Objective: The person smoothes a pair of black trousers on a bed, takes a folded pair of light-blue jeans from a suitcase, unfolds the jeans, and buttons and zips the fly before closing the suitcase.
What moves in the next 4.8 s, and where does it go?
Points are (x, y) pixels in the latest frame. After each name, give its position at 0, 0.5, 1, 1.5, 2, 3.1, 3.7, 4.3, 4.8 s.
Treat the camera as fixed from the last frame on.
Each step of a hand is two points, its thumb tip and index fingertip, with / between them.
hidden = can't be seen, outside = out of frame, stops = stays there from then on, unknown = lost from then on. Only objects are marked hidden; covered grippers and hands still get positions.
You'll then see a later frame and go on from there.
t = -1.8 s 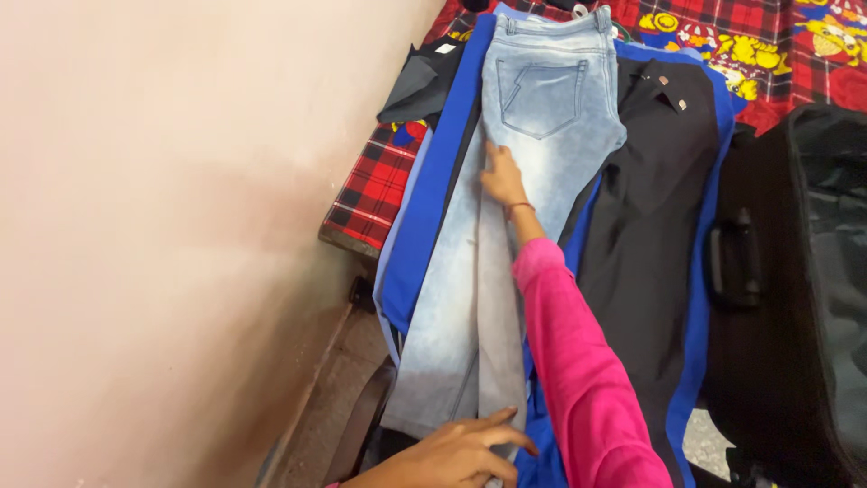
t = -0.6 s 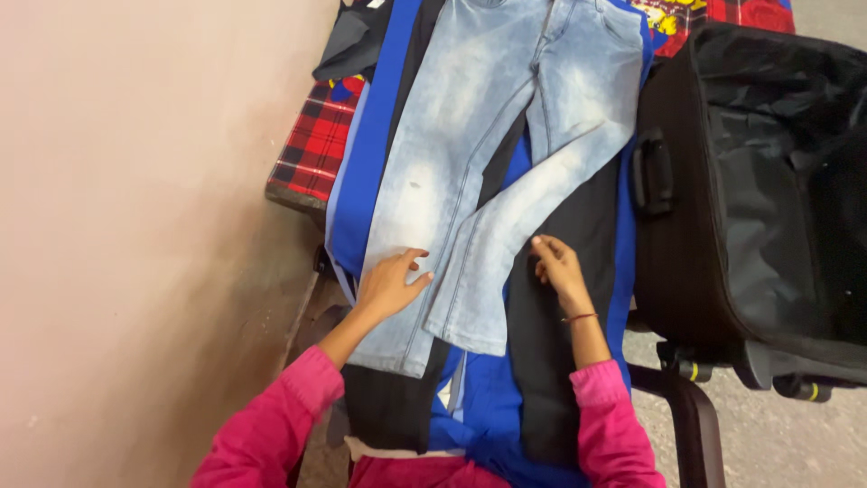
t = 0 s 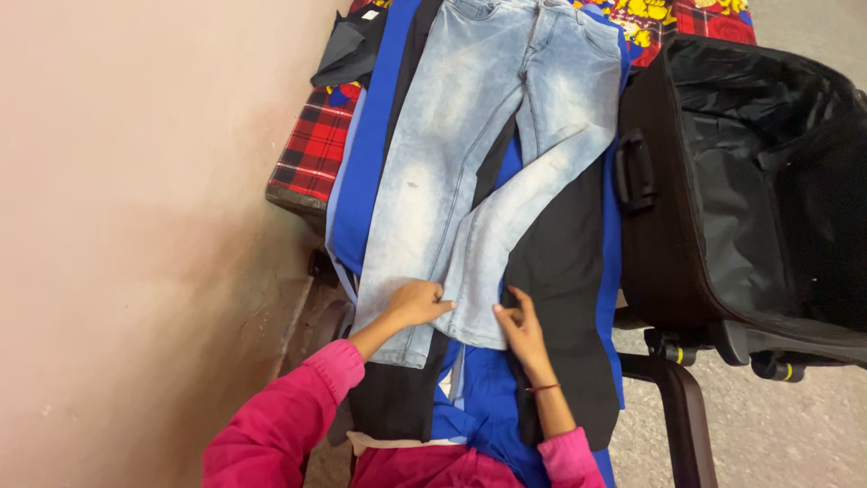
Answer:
light-blue jeans: (490, 108) (489, 111) (492, 113) (488, 113) (496, 117) (497, 125) stops
left hand: (454, 308)/(435, 306) (513, 409)/(502, 397) (401, 266)/(375, 222) (381, 250)/(358, 242) (373, 275)/(357, 261) (468, 199)/(459, 168) (468, 158)/(454, 131) (475, 95)/(462, 98) (487, 83)/(481, 81)
right hand: (496, 310)/(509, 290) (591, 397)/(596, 370) (508, 317)/(522, 294) (419, 294)/(435, 299) (423, 325)/(419, 317) (514, 253)/(522, 230) (528, 180)/(540, 167) (517, 141)/(534, 128) (521, 132)/(534, 122)

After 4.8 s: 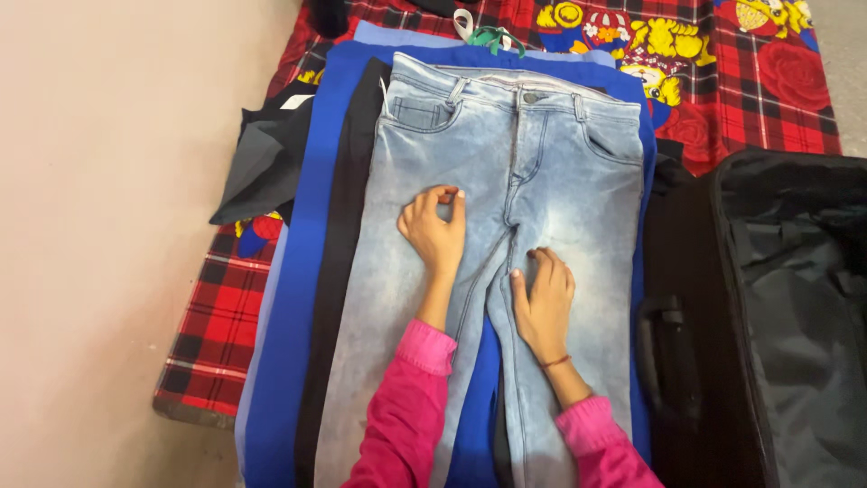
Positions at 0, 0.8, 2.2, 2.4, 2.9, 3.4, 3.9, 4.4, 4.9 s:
light-blue jeans: (481, 260) (481, 260) (475, 271) (475, 276) (479, 274) (482, 281) (484, 278) (480, 280) (476, 281)
left hand: (461, 194)/(453, 192) (470, 186)/(460, 187) (500, 192)/(490, 200) (502, 190)/(495, 194) (506, 185)/(495, 182) (493, 182)/(486, 181) (492, 184)/(488, 175) (494, 187)/(488, 179) (517, 233)/(505, 191)
right hand: (514, 272)/(532, 252) (532, 111)/(535, 92) (509, 207)/(526, 214) (510, 200)/(515, 209) (510, 200)/(521, 207) (510, 203)/(507, 196) (498, 203)/(503, 204) (533, 204)/(533, 208) (564, 203)/(556, 195)

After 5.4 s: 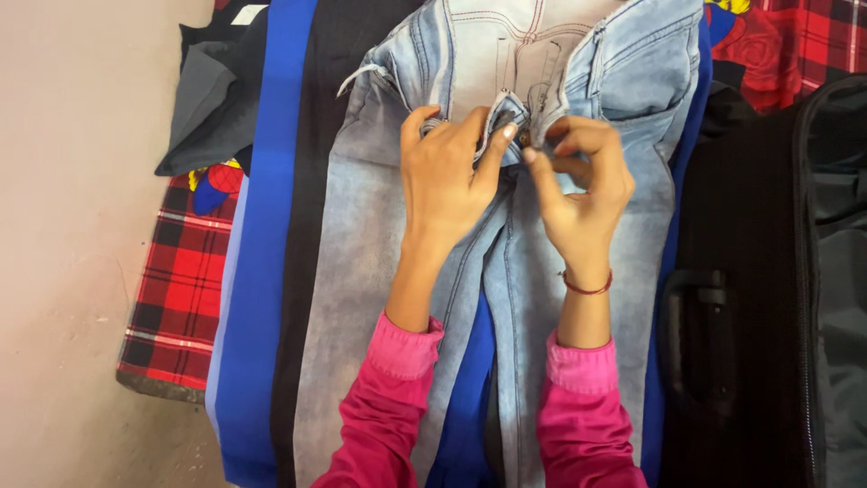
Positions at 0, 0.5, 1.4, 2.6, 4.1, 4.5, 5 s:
light-blue jeans: (488, 247) (484, 248) (479, 249) (484, 242) (484, 213) stops
left hand: (510, 125)/(495, 128) (504, 118)/(492, 115) (493, 129)/(488, 129) (472, 123)/(458, 117) (476, 121)/(446, 85) (468, 126)/(431, 85) (470, 130)/(433, 88)
right hand: (528, 147)/(556, 142) (519, 150)/(543, 117) (521, 154)/(516, 136) (498, 158)/(496, 149) (536, 148)/(617, 86) (535, 135)/(558, 107) (540, 85)/(537, 32)

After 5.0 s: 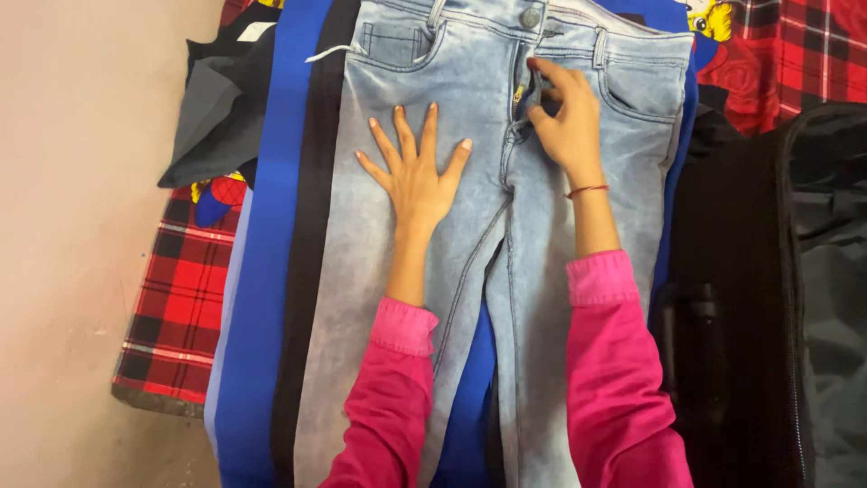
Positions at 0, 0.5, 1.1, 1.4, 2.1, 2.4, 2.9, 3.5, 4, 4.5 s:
left hand: (468, 148)/(432, 107) (463, 148)/(464, 97) (486, 95)/(504, 71) (486, 102)/(505, 74) (488, 133)/(464, 86) (454, 203)/(429, 160) (449, 333)/(428, 291) (453, 478)/(434, 443) outside outside
right hand: (535, 107)/(534, 57) (512, 102)/(516, 94) (513, 108)/(512, 98) (512, 114)/(513, 107) (526, 161)/(545, 123) (541, 213)/(556, 178) (535, 334)/(552, 299) outside/(543, 476) outside outside

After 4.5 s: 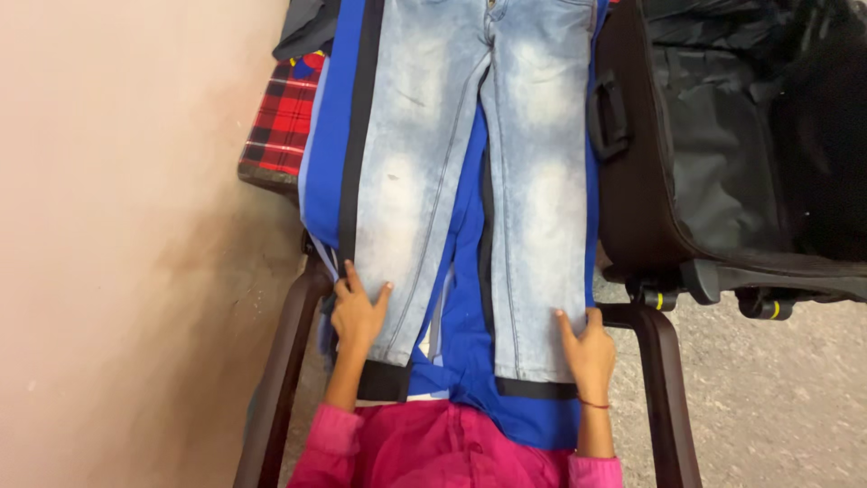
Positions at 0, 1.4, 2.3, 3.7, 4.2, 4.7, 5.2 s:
left hand: (390, 287)/(343, 265) (370, 287)/(341, 270) (374, 286)/(360, 278) (362, 265)/(348, 251) (283, 310)/(261, 310) (433, 288)/(423, 269) (487, 272)/(476, 239)
right hand: (560, 315)/(584, 315) (408, 291)/(429, 248) (440, 332)/(437, 304) (376, 358)/(370, 324) (375, 400)/(377, 388) (474, 284)/(480, 264) (534, 276)/(545, 261)

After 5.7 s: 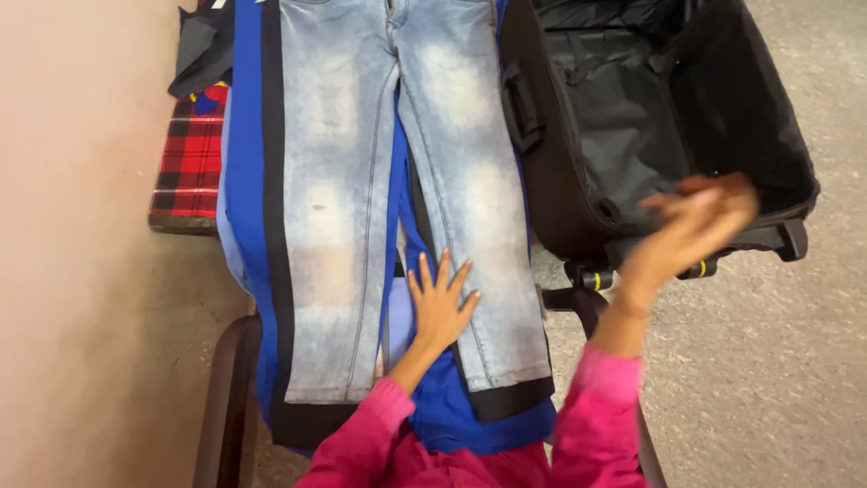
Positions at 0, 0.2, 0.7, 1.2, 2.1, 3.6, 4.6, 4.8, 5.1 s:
dark brown wheeled suitcase: (653, 125) (653, 125) (652, 111) (658, 116) (684, 107) (657, 105) (659, 98) (661, 102) (663, 111)
left hand: (477, 293)/(467, 262) (449, 312)/(438, 276) (624, 267)/(651, 223) (639, 245)/(637, 226) (642, 241)/(632, 230) (644, 253)/(653, 210) (636, 226)/(660, 181) (635, 234)/(665, 181) (643, 239)/(666, 183)
right hand: (704, 202)/(720, 184) (858, 156)/outside (841, 170)/(790, 188) (832, 166)/(804, 181) (831, 177)/outside (773, 204)/(812, 154) (819, 167)/(811, 151) (829, 190)/(817, 169) (840, 195)/(828, 187)

